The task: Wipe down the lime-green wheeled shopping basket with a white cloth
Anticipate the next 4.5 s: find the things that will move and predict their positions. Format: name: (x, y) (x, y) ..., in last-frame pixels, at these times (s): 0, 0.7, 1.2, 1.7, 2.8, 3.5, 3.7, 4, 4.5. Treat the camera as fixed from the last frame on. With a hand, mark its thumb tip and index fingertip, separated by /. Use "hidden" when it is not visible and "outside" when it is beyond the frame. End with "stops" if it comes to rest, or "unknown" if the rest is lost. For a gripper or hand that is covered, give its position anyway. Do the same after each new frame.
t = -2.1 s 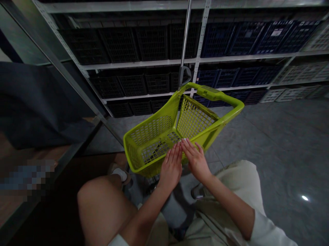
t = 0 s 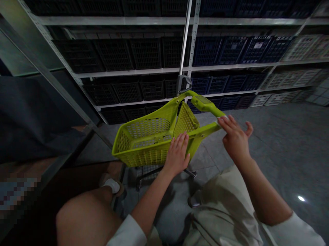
left hand: (189, 154)/(189, 135) (197, 148)/(197, 131) stops
right hand: (226, 134)/(215, 120) (220, 135)/(210, 122) (224, 131)/(215, 120) (220, 132)/(212, 120) (233, 127)/(224, 116) (217, 133)/(208, 124) (211, 138)/(199, 131) (236, 127)/(229, 115) (226, 132)/(213, 123)

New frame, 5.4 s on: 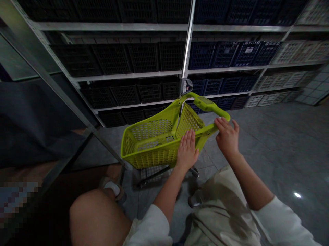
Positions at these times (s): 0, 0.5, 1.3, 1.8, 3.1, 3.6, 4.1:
small white cloth: hidden hidden hidden (220, 119) (218, 122) (205, 127) (203, 127)
right hand: (220, 132)/(212, 120) (220, 134)/(208, 124) (221, 131)/(214, 120) (224, 131)/(215, 121) (222, 135)/(212, 123) (213, 140)/(202, 128) (211, 139)/(199, 129)

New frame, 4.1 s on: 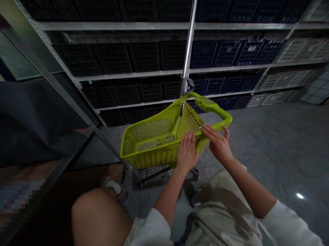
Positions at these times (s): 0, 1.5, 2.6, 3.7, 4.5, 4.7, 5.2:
small white cloth: (204, 126) hidden (196, 132) (216, 128) (211, 124) (220, 119) (222, 118)
right hand: (212, 139)/(200, 129) (233, 126)/(225, 116) (202, 148)/(192, 136) (219, 145)/(211, 132) (218, 137)/(207, 125) (221, 133)/(213, 121) (224, 131)/(216, 121)

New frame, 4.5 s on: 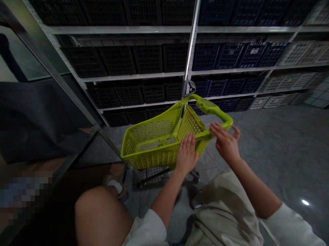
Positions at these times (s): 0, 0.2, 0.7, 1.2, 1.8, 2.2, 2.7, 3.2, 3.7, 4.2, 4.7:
small white cloth: (212, 125) (221, 120) (223, 119) (204, 127) (206, 128) (216, 125) (208, 127) (210, 128) (218, 127) (220, 128) (228, 121)
right hand: (218, 138)/(208, 127) (222, 134)/(214, 122) (225, 133)/(217, 122) (213, 137)/(201, 130) (215, 136)/(205, 130) (224, 130)/(215, 126) (218, 135)/(206, 129) (217, 136)/(207, 131) (221, 132)/(217, 126) (220, 130)/(217, 126) (235, 124)/(227, 119)

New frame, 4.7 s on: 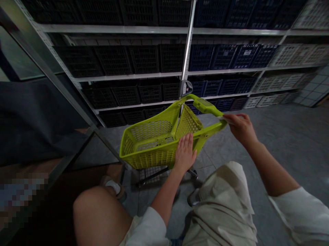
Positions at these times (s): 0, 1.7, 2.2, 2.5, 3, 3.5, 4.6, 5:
lime-green wheeled shopping basket: (168, 137) (163, 137) (163, 138) (165, 137) (163, 135) (162, 131) (161, 111) (161, 106)
small white cloth: (223, 119) (154, 145) (155, 144) (158, 145) (181, 129) (174, 135) (160, 112) (166, 106)
right hand: (230, 122)/(222, 117) (154, 147)/(151, 142) (156, 149)/(153, 142) (159, 150)/(155, 144) (183, 136)/(177, 129) (180, 139)/(173, 134) (164, 114)/(162, 110) (169, 107)/(166, 105)

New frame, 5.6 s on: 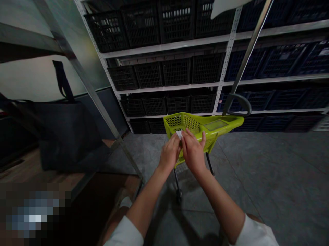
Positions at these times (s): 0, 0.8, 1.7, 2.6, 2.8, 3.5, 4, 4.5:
small white cloth: (179, 135) (194, 133) (180, 136) (205, 127) (180, 135) (178, 136) (180, 136) (188, 133)
right hand: (184, 139)/(179, 134) (200, 136)/(195, 132) (185, 142)/(179, 136) (207, 131)/(204, 128) (187, 140)/(182, 134) (183, 144)/(177, 138) (186, 143)/(180, 136) (193, 139)/(188, 133)

